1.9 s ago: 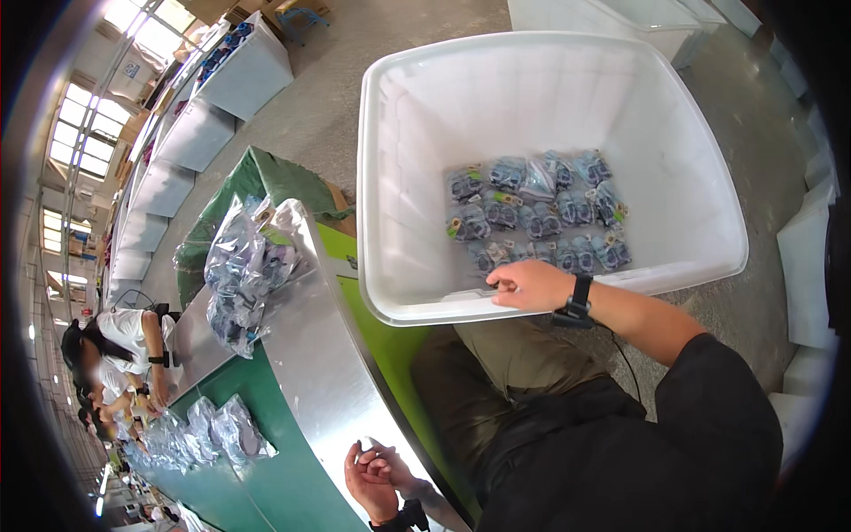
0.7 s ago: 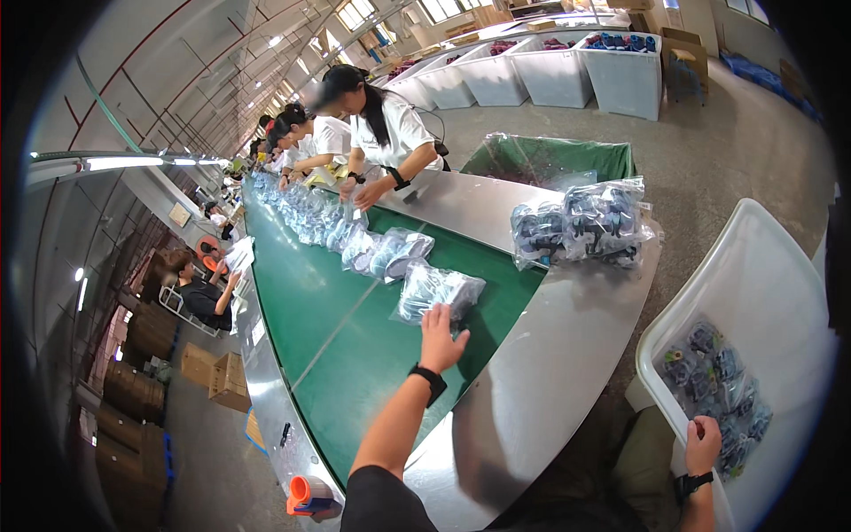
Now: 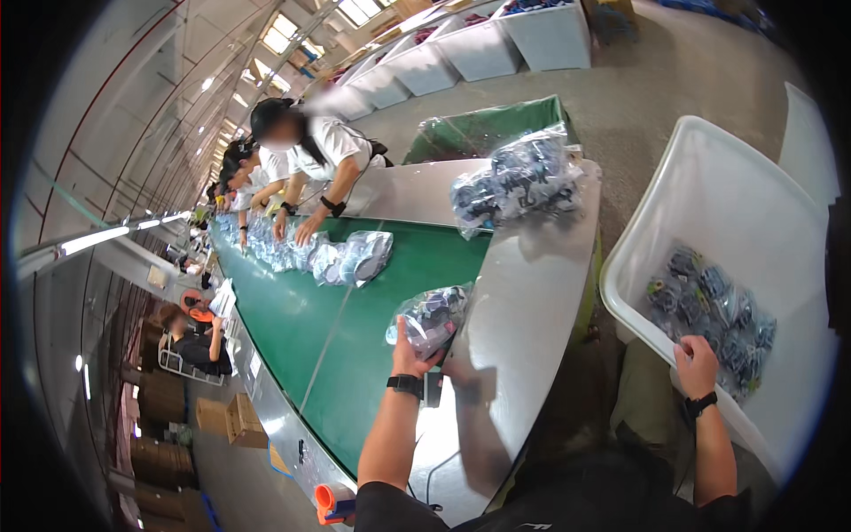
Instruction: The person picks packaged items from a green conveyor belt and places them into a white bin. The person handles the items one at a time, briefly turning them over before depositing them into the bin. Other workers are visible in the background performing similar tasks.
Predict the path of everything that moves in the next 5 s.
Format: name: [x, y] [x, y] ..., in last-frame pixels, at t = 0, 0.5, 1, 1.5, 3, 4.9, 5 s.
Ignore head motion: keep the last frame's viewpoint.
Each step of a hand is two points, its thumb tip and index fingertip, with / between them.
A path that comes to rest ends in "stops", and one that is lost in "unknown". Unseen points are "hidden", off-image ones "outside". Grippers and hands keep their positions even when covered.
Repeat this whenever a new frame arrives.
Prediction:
bagged pair of blue children's shoes: [432, 319] [432, 327] [562, 397] [574, 399] [602, 393] hidden hidden
left hand: [398, 317]/[423, 320] [396, 341]/[415, 323] [511, 421]/[536, 397] [509, 418]/[542, 398] [542, 398]/[574, 386] [485, 369]/[492, 364] [487, 357]/[494, 351]
right hand: [680, 349]/[686, 344] [682, 344]/[686, 340] [587, 403]/[595, 360] [601, 413]/[610, 362] [625, 397]/[620, 359] [697, 371]/[703, 361] [706, 375]/[712, 368]

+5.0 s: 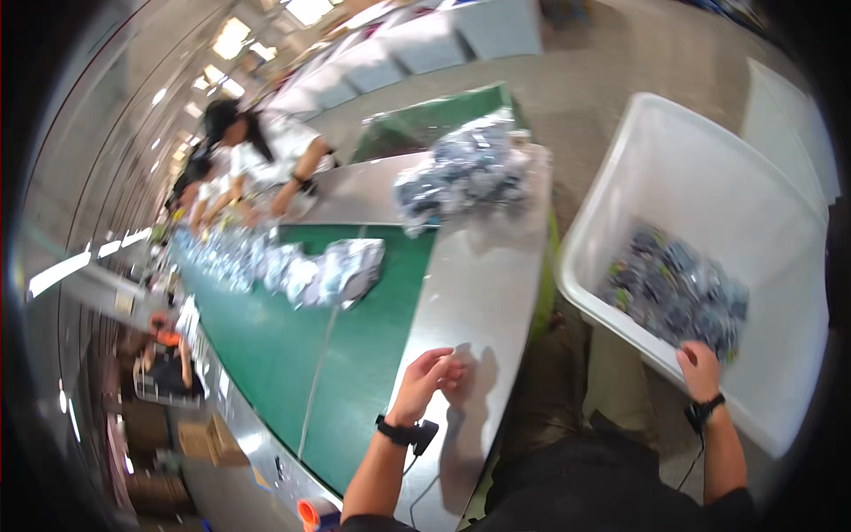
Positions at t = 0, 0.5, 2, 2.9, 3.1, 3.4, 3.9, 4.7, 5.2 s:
bagged pair of blue children's shoes: [351, 270] [351, 268] [400, 324] [514, 396] [529, 415] [548, 442] [644, 367] [744, 298] [744, 298]
left hand: [445, 359]/[452, 351] [379, 289]/[360, 276] [365, 342]/[390, 323] [461, 403]/[498, 383] [472, 406]/[509, 397] [534, 407]/[559, 400] [533, 378]/[555, 371] [471, 386]/[488, 373] [382, 339]/[381, 329]
right hand: [681, 355]/[686, 348] [687, 343]/[691, 350] [671, 349]/[671, 341] [567, 417]/[559, 386] [607, 368]/[584, 368] [592, 419]/[574, 413] [710, 356]/[700, 344] [721, 345]/[715, 342] [698, 354]/[698, 349]

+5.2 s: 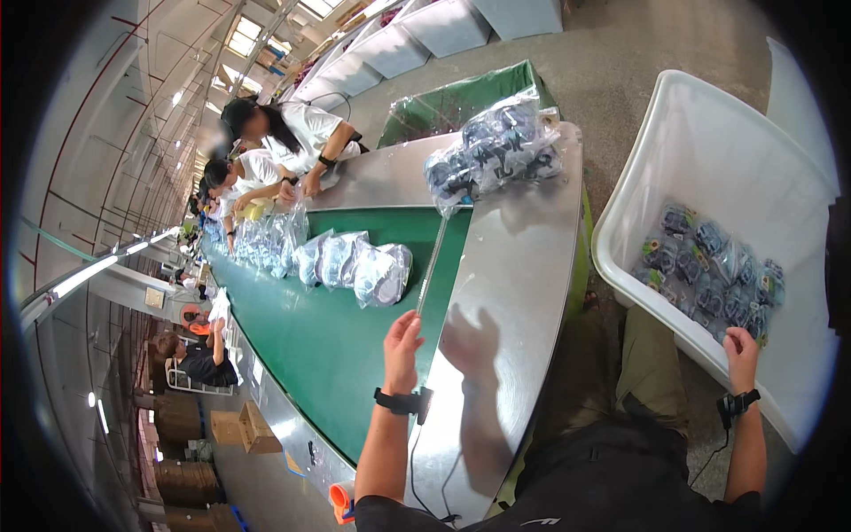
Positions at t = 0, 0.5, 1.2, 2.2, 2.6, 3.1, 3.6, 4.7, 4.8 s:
bagged pair of blue children's shoes: [383, 274] [394, 273] [416, 309] [546, 367] [536, 380] [575, 416] [738, 284] [754, 263] [754, 263]
left hand: [417, 321]/[416, 311] [423, 294]/[390, 276] [372, 333]/[408, 314] [506, 395]/[539, 360] [478, 383]/[524, 359] [565, 381]/[584, 376] [551, 366]/[571, 360] [444, 317]/[454, 309] [427, 306]/[431, 299]
right hand: [729, 339]/[729, 334] [727, 335]/[729, 333] [729, 331]/[728, 332] [591, 398]/[603, 336] [594, 424]/[604, 355] [622, 408]/[615, 393] [783, 294]/[771, 287] [735, 337]/[734, 327] [734, 337]/[734, 328]

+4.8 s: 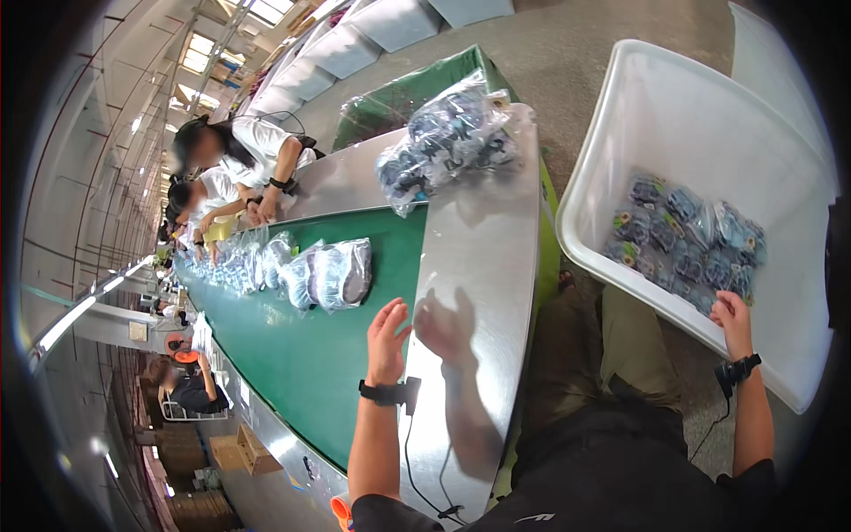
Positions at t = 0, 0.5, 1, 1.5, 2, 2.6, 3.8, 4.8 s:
bagged pair of blue children's shoes: [342, 274] [348, 273] [359, 276] [401, 305] [428, 306] [549, 409] [702, 209] [702, 209]
bagged pair of blue children's shoes: [303, 277] [303, 277] [303, 277] [303, 277] [303, 277] [303, 277] [303, 277] [344, 279]
left hand: [394, 309]/[399, 302] [371, 290]/[352, 280] [342, 293]/[345, 298] [387, 329]/[365, 316] [405, 323]/[385, 309] [540, 414]/[542, 353] [480, 379]/[486, 359] [358, 291]/[342, 289]
right hand: [719, 304]/[717, 295] [714, 313]/[716, 303] [712, 310]/[715, 303] [710, 309]/[713, 303] [707, 307]/[710, 303] [611, 353]/[594, 358] [729, 255]/[721, 258] [692, 285]/[693, 282]

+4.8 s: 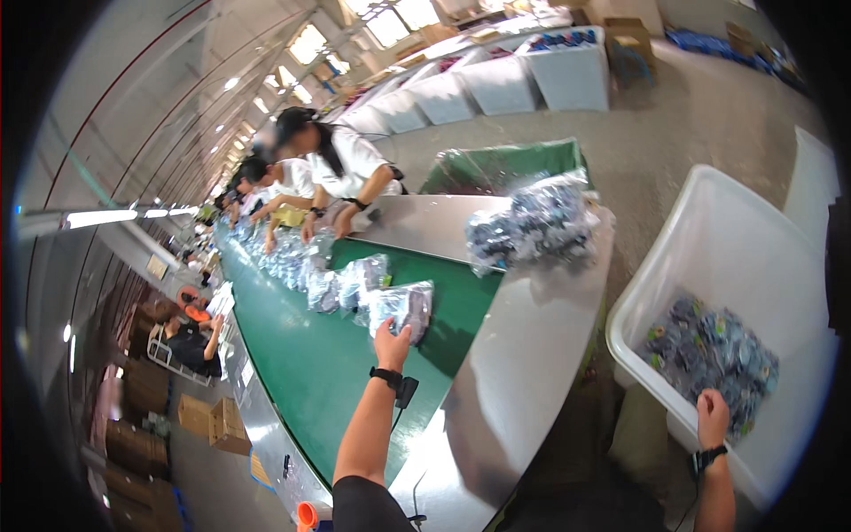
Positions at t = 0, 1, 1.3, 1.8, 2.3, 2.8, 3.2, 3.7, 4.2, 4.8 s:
bagged pair of blue children's shoes: [400, 311] [431, 360] [458, 403] [490, 397] [535, 410] [550, 412] [545, 440] [594, 462] [720, 308] [710, 318]
left hand: [409, 327]/[393, 320] [436, 377]/[414, 357] [415, 411]/[416, 398] [474, 414]/[459, 383] [513, 422]/[499, 392] [526, 434]/[511, 394] [516, 452]/[524, 409] [546, 457]/[558, 425] [514, 447]/[523, 422] [494, 419]/[498, 401]
right hand: [704, 398]/[705, 396] [700, 399]/[702, 399] [698, 399]/[700, 401] [640, 410]/[643, 400] [575, 426]/[566, 419] [596, 429]/[583, 417] [628, 409]/[601, 424] [619, 435]/[610, 433] [737, 329]/[729, 338] [696, 394]/[693, 390]

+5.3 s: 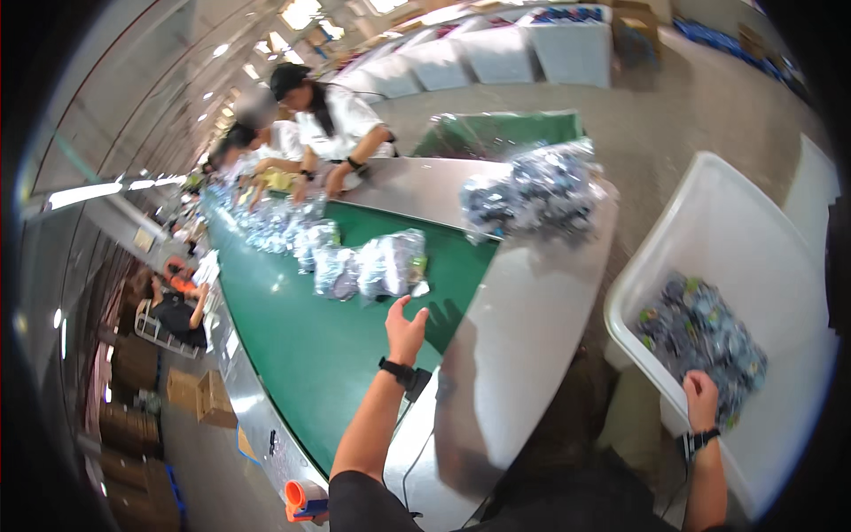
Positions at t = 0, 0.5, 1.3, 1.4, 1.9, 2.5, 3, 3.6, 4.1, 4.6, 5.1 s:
bagged pair of blue children's shoes: [392, 263] [402, 266] [464, 335] [466, 335] [468, 331] [468, 331] [468, 331] [468, 332] [512, 368] [556, 397] [584, 450]
left hand: [424, 310]/[408, 298] [388, 278]/[366, 283] [423, 352]/[418, 338] [423, 346]/[415, 338] [447, 336]/[419, 328] [443, 340]/[419, 331] [441, 342]/[419, 333] [430, 343]/[412, 335] [451, 386]/[452, 350] [464, 407]/[473, 365] [496, 432]/[519, 398]
right hand: [689, 381]/[690, 378] [684, 380]/[687, 381] [683, 378]/[684, 380] [683, 377]/[684, 378] [683, 378]/[684, 378] [685, 378]/[686, 378] [684, 379]/[686, 378] [683, 381]/[685, 379] [672, 382]/[677, 374] [554, 400]/[554, 386] [590, 394]/[580, 395]

